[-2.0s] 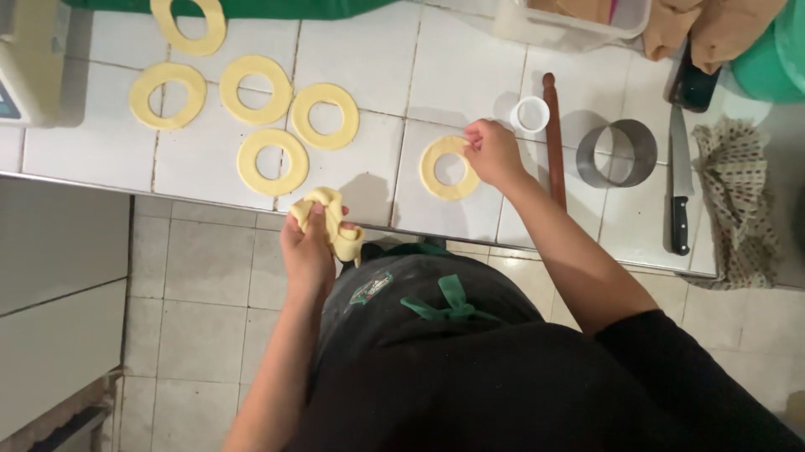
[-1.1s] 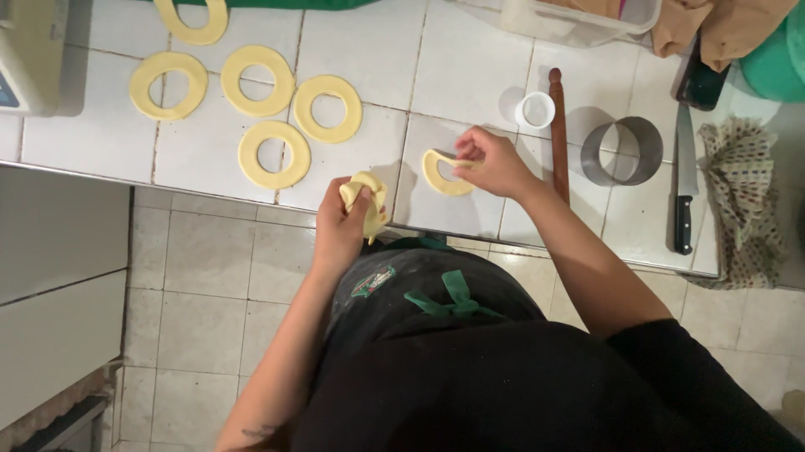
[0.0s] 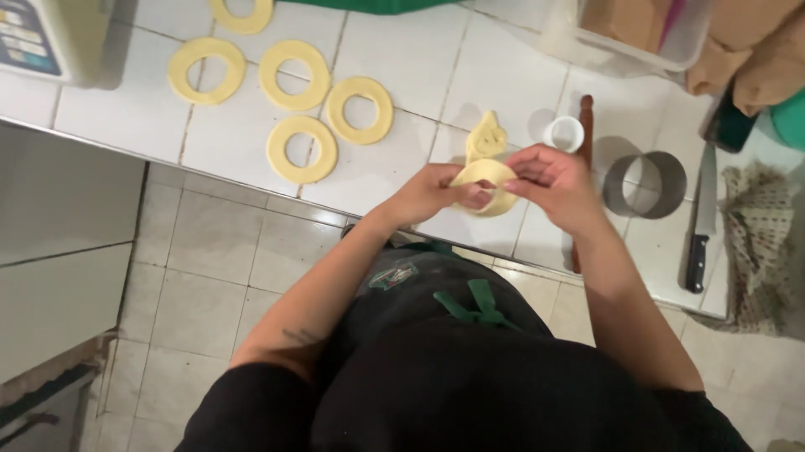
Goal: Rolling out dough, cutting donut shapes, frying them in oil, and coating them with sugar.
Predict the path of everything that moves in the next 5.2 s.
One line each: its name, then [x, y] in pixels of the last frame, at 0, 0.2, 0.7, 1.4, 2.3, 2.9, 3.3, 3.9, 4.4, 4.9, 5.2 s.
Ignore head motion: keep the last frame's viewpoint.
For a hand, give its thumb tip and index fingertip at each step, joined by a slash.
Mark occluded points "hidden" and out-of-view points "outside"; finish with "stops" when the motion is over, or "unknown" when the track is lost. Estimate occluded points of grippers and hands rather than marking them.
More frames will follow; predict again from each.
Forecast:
yellow dough ring: [485, 187] [417, 182] [218, 140] [208, 143] stops
lump of dough scraps: [485, 138] [485, 138] [485, 138] [485, 138] [474, 182] [499, 196] [481, 187] [481, 187] [481, 187] [483, 187] [489, 187]
wooden rolling pin: [582, 180] [582, 180] [582, 180] [582, 180] [582, 180] [576, 187] [653, 246] [531, 184] [482, 198] [526, 177] [465, 207]
left hand: [474, 187]/[486, 183] [403, 178]/[409, 179] [186, 122]/[188, 122] [154, 127]/[140, 115] [479, 151]/[509, 156] [510, 212]/[513, 163] [484, 215]/[452, 161] [410, 184]/[393, 163] [455, 171]/[457, 139] [490, 200]/[464, 185] [430, 206]/[414, 180]
right hand: [505, 187]/[504, 170] [440, 179]/[439, 163] [226, 123]/[218, 103] [411, 139]/[415, 123] [473, 193]/[513, 143] [573, 245]/[592, 236] [576, 264]/[562, 268] [532, 245]/[545, 238] [519, 243]/[539, 241] [562, 229]/[577, 226] [514, 225]/[524, 213]

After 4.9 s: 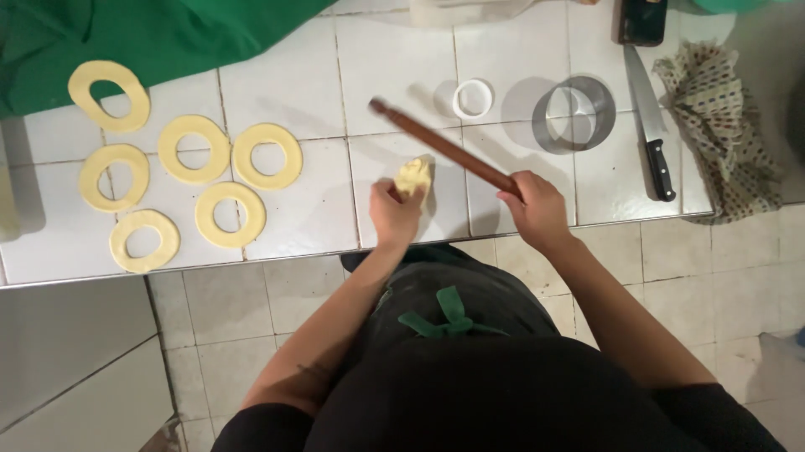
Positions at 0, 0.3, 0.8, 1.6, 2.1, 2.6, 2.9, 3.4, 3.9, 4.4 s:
lump of dough scraps: [413, 180] [416, 178] [416, 178] [416, 178] [416, 178] [426, 192] [409, 196] [382, 170] [406, 165] hidden
wooden rolling pin: [453, 152] [407, 203] [405, 201] [410, 195] [411, 197] [490, 225] [551, 184] [519, 187] [523, 178] [509, 191]
left hand: [425, 189]/[398, 182] [358, 224]/[329, 207] [378, 210]/[350, 171] [395, 183]/[365, 136] [398, 191]/[369, 147] [428, 180]/[427, 164] [411, 187]/[401, 174] [407, 202]/[394, 161] [407, 165]/[396, 158] [428, 143]/[420, 141]
right hand: [498, 193]/[512, 184] [453, 206]/[458, 191] [443, 198]/[478, 142] [427, 192]/[476, 132] [432, 213]/[471, 157] [548, 243]/[554, 226] [583, 228]/[596, 215] [559, 227]/[568, 214] [561, 225]/[571, 213] [556, 229]/[567, 215]

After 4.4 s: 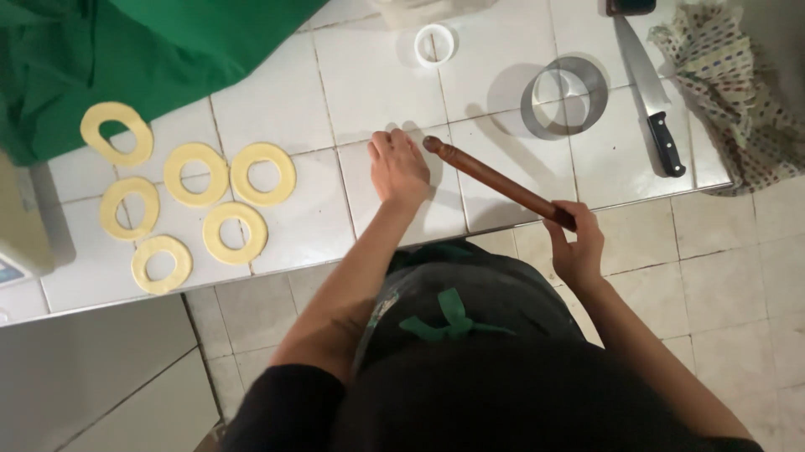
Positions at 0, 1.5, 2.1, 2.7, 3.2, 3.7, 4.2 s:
left hand: [412, 145]/[406, 144] outside outside outside outside outside outside
right hand: [549, 219]/[558, 204] [305, 254]/[300, 242] outside outside outside outside outside

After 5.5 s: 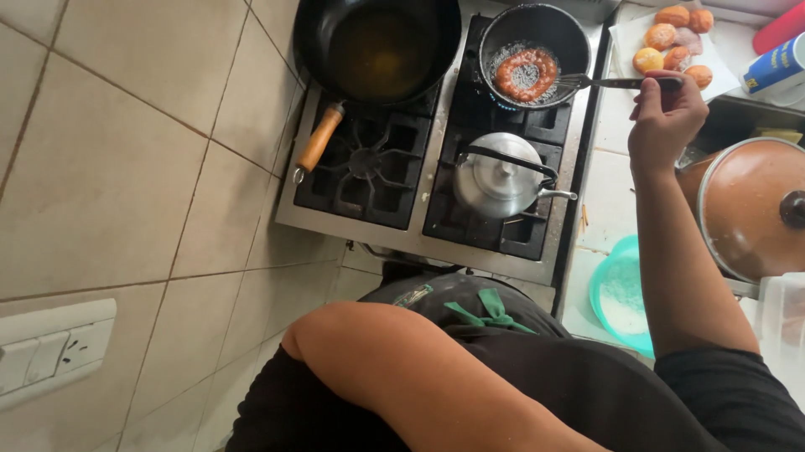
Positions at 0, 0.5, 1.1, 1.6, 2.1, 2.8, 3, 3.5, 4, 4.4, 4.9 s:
dark-handled metal fork: [608, 83] [610, 84] [613, 99] [617, 99] [594, 92] [607, 85] [606, 119] [582, 132] [632, 131] [633, 148] [631, 146]
right hand: [649, 77]/[647, 76] [649, 77]/[647, 77] [646, 95]/[644, 92] [646, 105]/[643, 104] [625, 97]/[624, 93] [622, 132]/[614, 122] [613, 172]/[601, 156] [593, 197]/[584, 178] [641, 188]/[635, 170] [645, 207]/[641, 188] [642, 208]/[638, 190]

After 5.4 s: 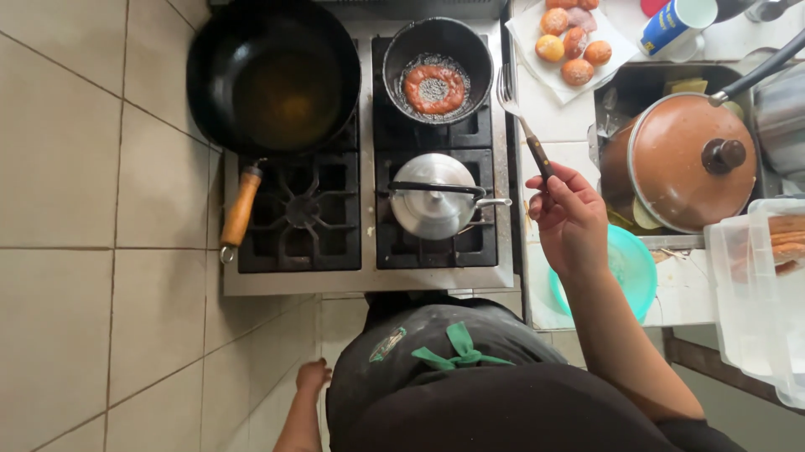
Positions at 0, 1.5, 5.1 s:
dark-handled metal fork: [527, 132] [516, 111] [537, 112]
left hand: [328, 356]/[331, 367] [330, 339]/[332, 350] unknown
right hand: [556, 181]/[548, 164] [547, 155]/[537, 141] [565, 152]/[557, 137]

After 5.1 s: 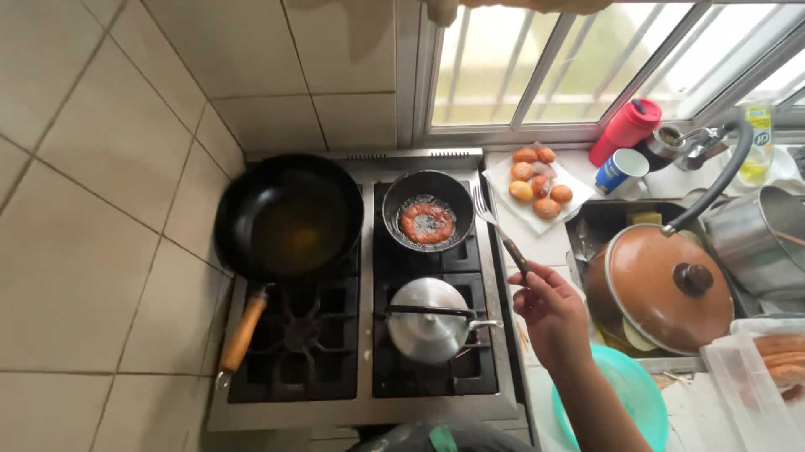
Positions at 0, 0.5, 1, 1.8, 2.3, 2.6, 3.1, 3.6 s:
dark-handled metal fork: [504, 239] [502, 230] [483, 229] [453, 208] [482, 202] stops
fried ring donut: [426, 222] [426, 222] [426, 222] [422, 214] [443, 207] [443, 209] [440, 203] [440, 203]
right hand: [533, 271]/[525, 259] [531, 271]/[524, 259] [522, 243]/[512, 238] [478, 201]/[471, 204] [516, 194]/[505, 200] stops

